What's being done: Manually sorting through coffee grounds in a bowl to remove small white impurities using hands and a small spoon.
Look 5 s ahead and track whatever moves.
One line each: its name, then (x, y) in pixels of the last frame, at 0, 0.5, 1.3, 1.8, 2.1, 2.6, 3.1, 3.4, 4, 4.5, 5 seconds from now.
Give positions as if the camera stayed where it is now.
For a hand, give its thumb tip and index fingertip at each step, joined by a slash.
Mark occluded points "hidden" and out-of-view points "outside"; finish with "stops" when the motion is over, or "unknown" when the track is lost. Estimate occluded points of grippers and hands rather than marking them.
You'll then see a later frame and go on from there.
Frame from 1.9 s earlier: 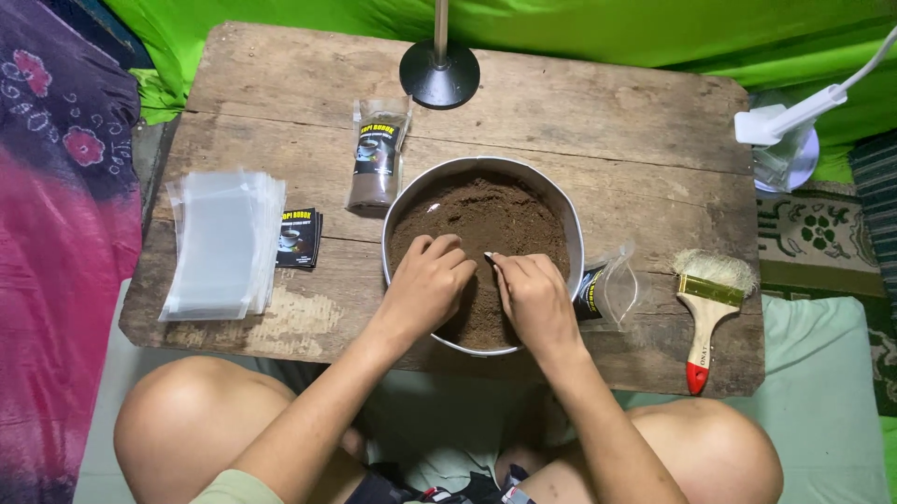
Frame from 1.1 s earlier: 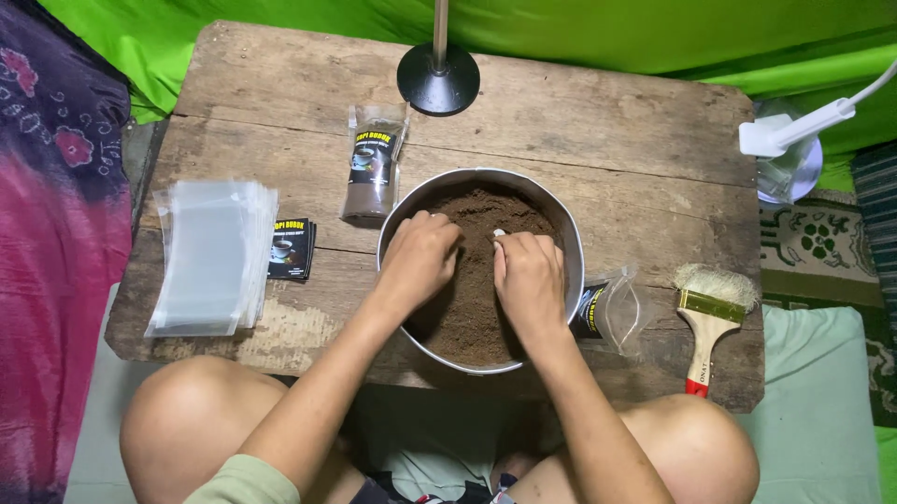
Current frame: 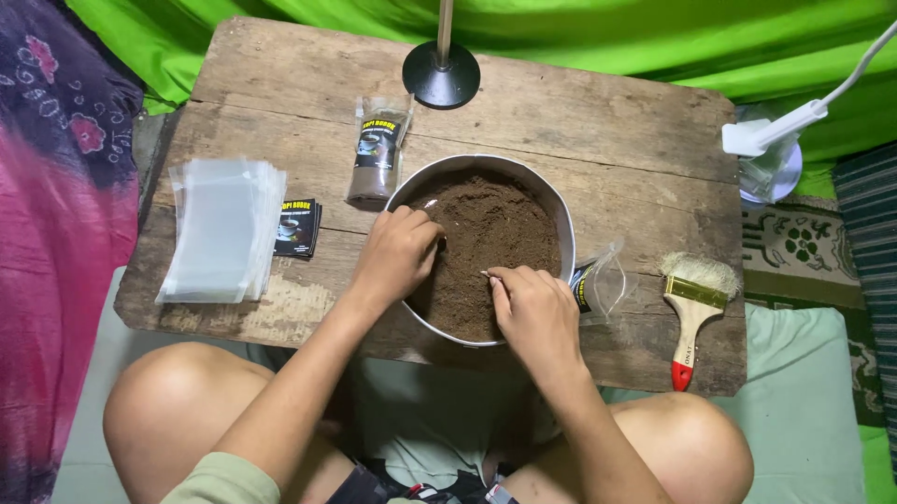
small metal spoon: hidden hidden (459, 260) (462, 242) (464, 232) (461, 238) (458, 245) (452, 252) (456, 255) stops
short metal spoon: (486, 273) (493, 218) (483, 265) (480, 264) (480, 262) (480, 257) (480, 252) (472, 265) stops
left hand: (436, 243)/(436, 241) (456, 219)/(460, 215) (457, 256)/(452, 258) (454, 263)/(447, 265) (457, 241)/(450, 242) (476, 237)/(467, 247) (448, 224)/(454, 230) (439, 233)/(450, 239) (447, 236)/(455, 240) (451, 238)/(457, 243) (452, 242)/(458, 246)
right hand: (495, 283)/(491, 275) (498, 236)/(496, 226) (490, 276)/(487, 275) (482, 291)/(478, 281) (486, 256)/(483, 249) (488, 248)/(485, 243) (502, 258)/(490, 256) (494, 268)/(481, 265) (499, 256)/(486, 254) stops

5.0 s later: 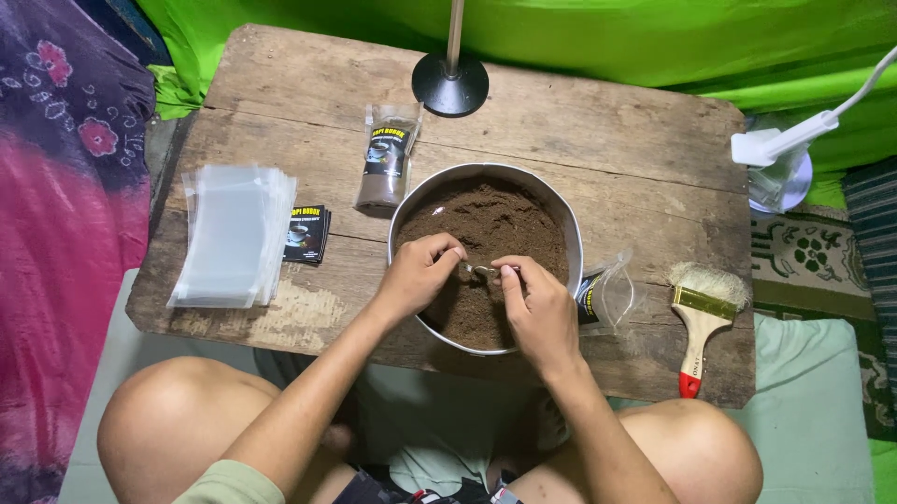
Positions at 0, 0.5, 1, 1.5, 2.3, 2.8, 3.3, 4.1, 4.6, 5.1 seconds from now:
right hand: (508, 269)/(493, 266) (513, 269)/(502, 268) (510, 270)/(497, 267) (513, 272)/(503, 270) (522, 268)/(507, 267) (515, 271)/(496, 272) (519, 267)/(500, 268) (521, 268)/(504, 267) (517, 268)/(505, 267) (525, 273)/(510, 272)

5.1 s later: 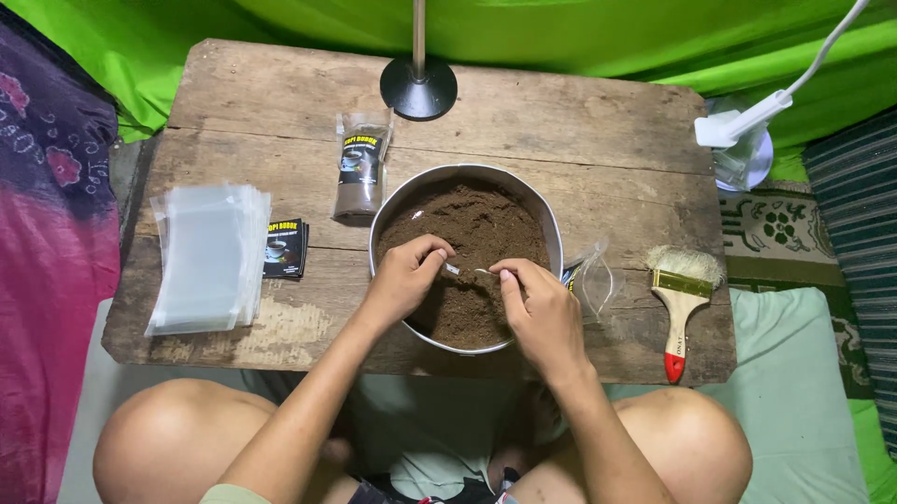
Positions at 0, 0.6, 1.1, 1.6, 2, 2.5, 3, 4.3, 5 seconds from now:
small metal spoon: (453, 269) (450, 264) (448, 263) (447, 252) (530, 253) (580, 280) (486, 256) hidden hidden
short metal spoon: (482, 272) (477, 257) (479, 269) (489, 275) (489, 275) (489, 275) (489, 275) hidden (480, 228)
open clear pouch with black label: (590, 281) (590, 281) (590, 281) (590, 281) (591, 285) (570, 292) (589, 291) stops
left hand: (442, 252)/(455, 250) (438, 247)/(451, 245) (435, 247)/(448, 244) (427, 234)/(444, 230) (507, 233)/(525, 228) (575, 299)/(571, 298) (456, 255)/(469, 249) (450, 292)/(439, 294) (447, 222)/(450, 216)
right hand: (507, 272)/(492, 272) (505, 260)/(488, 260) (487, 272)/(482, 270) (562, 346)/(609, 326) (556, 298)/(604, 231) (546, 306)/(564, 250) (555, 310)/(622, 241) (475, 286)/(465, 250) (489, 231)/(481, 221)

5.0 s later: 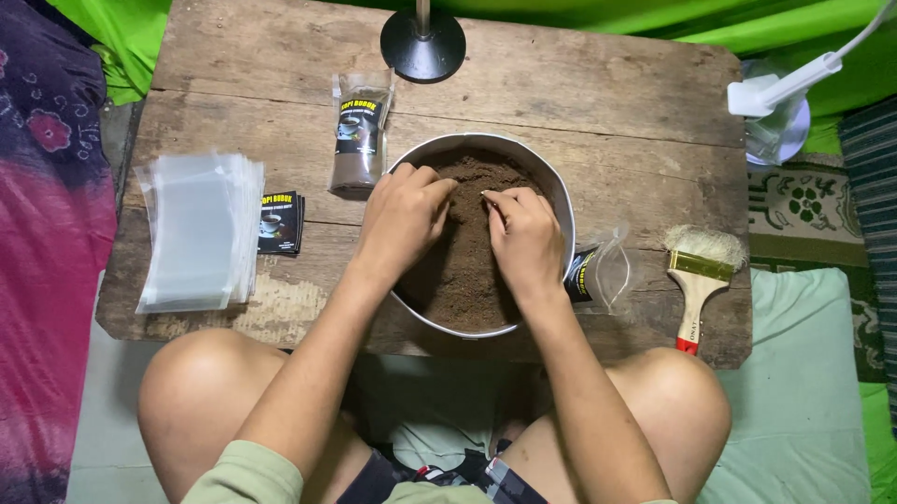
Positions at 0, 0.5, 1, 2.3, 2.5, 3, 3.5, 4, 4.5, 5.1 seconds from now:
short metal spoon: (485, 204) (480, 193) (473, 255) (481, 240) (479, 227) (485, 242) (490, 257) (489, 275) (479, 257) (482, 252)
left hand: (450, 198)/(453, 191) (468, 210)/(471, 204) (459, 262)/(465, 253) (440, 257)/(450, 247) (442, 249)/(452, 238) (431, 210)/(424, 217) (447, 263)/(434, 269) (461, 267)/(448, 272) (462, 254)/(451, 258) (437, 200)/(430, 207)
right hand: (495, 208)/(486, 197) (491, 213)/(478, 198) (485, 266)/(476, 255) (491, 248)/(482, 240) (488, 237)/(479, 226) (501, 223)/(500, 223) (493, 264)/(496, 270) (492, 264)/(493, 264) (484, 246)/(484, 246) (502, 197)/(496, 189)

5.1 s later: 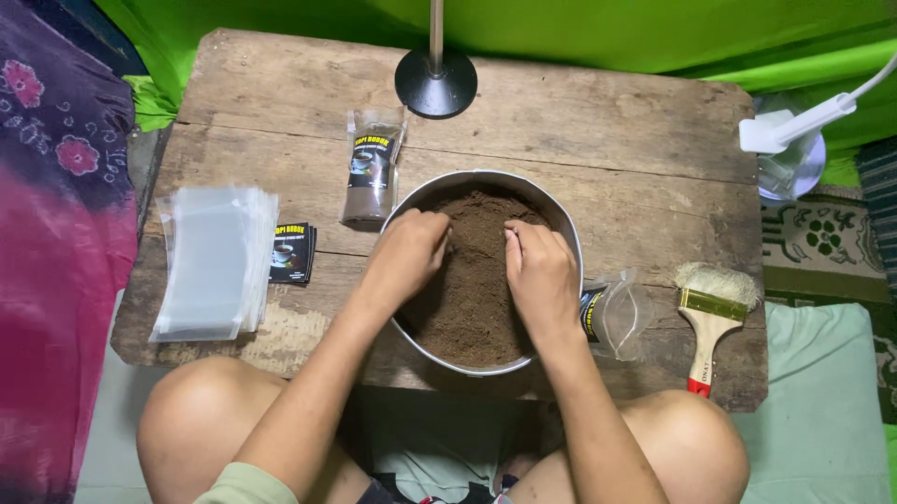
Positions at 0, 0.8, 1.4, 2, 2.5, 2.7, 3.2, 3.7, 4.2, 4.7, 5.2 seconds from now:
left hand: (445, 235)/(438, 243) (437, 258)/(451, 263) (445, 270)/(453, 273) (444, 268)/(453, 271) (451, 277)/(455, 272) (454, 281)/(460, 276) (441, 267)/(455, 270) stops
right hand: (510, 235)/(504, 227) (507, 297)/(497, 287) (506, 306)/(492, 299) (494, 304)/(482, 298) (505, 299)/(498, 292) (503, 303)/(497, 297) (507, 306)/(492, 298) (503, 302)/(491, 296) (505, 295)/(492, 291) (496, 302)/(480, 298) (503, 319)/(484, 315)

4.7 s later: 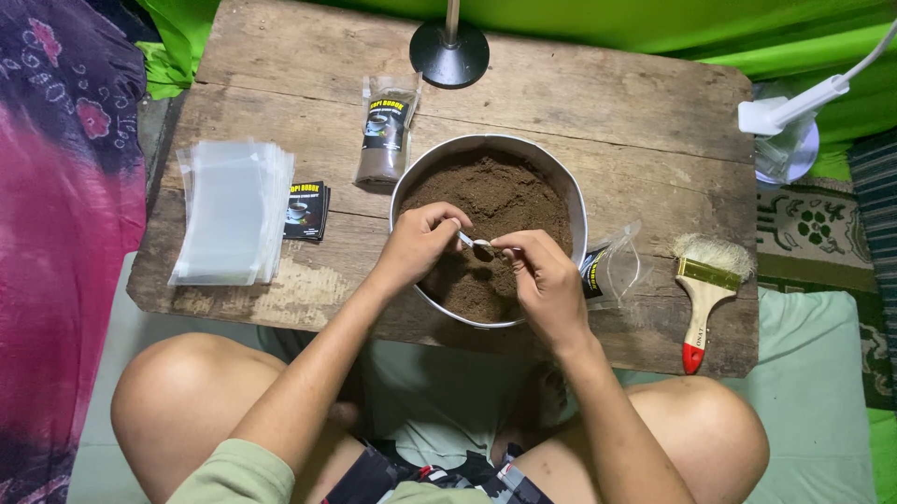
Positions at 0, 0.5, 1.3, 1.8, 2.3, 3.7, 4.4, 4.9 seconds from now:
small metal spoon: (471, 244) (468, 244) (461, 229) (499, 209) (591, 246) hidden hidden hidden
short metal spoon: (486, 244) (488, 252) (502, 260) (503, 260) (503, 260) (503, 260) (501, 219) (500, 239)
open clear pouch with black label: (611, 267) (611, 267) (611, 267) (617, 265) (585, 260) (613, 252) stops
left hand: (456, 222)/(471, 222) (457, 224)/(472, 224) (445, 215)/(461, 207) (480, 191)/(497, 182) (567, 257)/(582, 247) (462, 248)/(463, 240) (451, 195)/(455, 189) (482, 244)/(487, 240)
right hand: (508, 246)/(493, 242) (515, 263)/(496, 258) (506, 299)/(508, 263) (575, 288)/(679, 220) (548, 268)/(602, 211) (580, 317)/(575, 306) (501, 225)/(495, 218) (506, 247)/(502, 238)

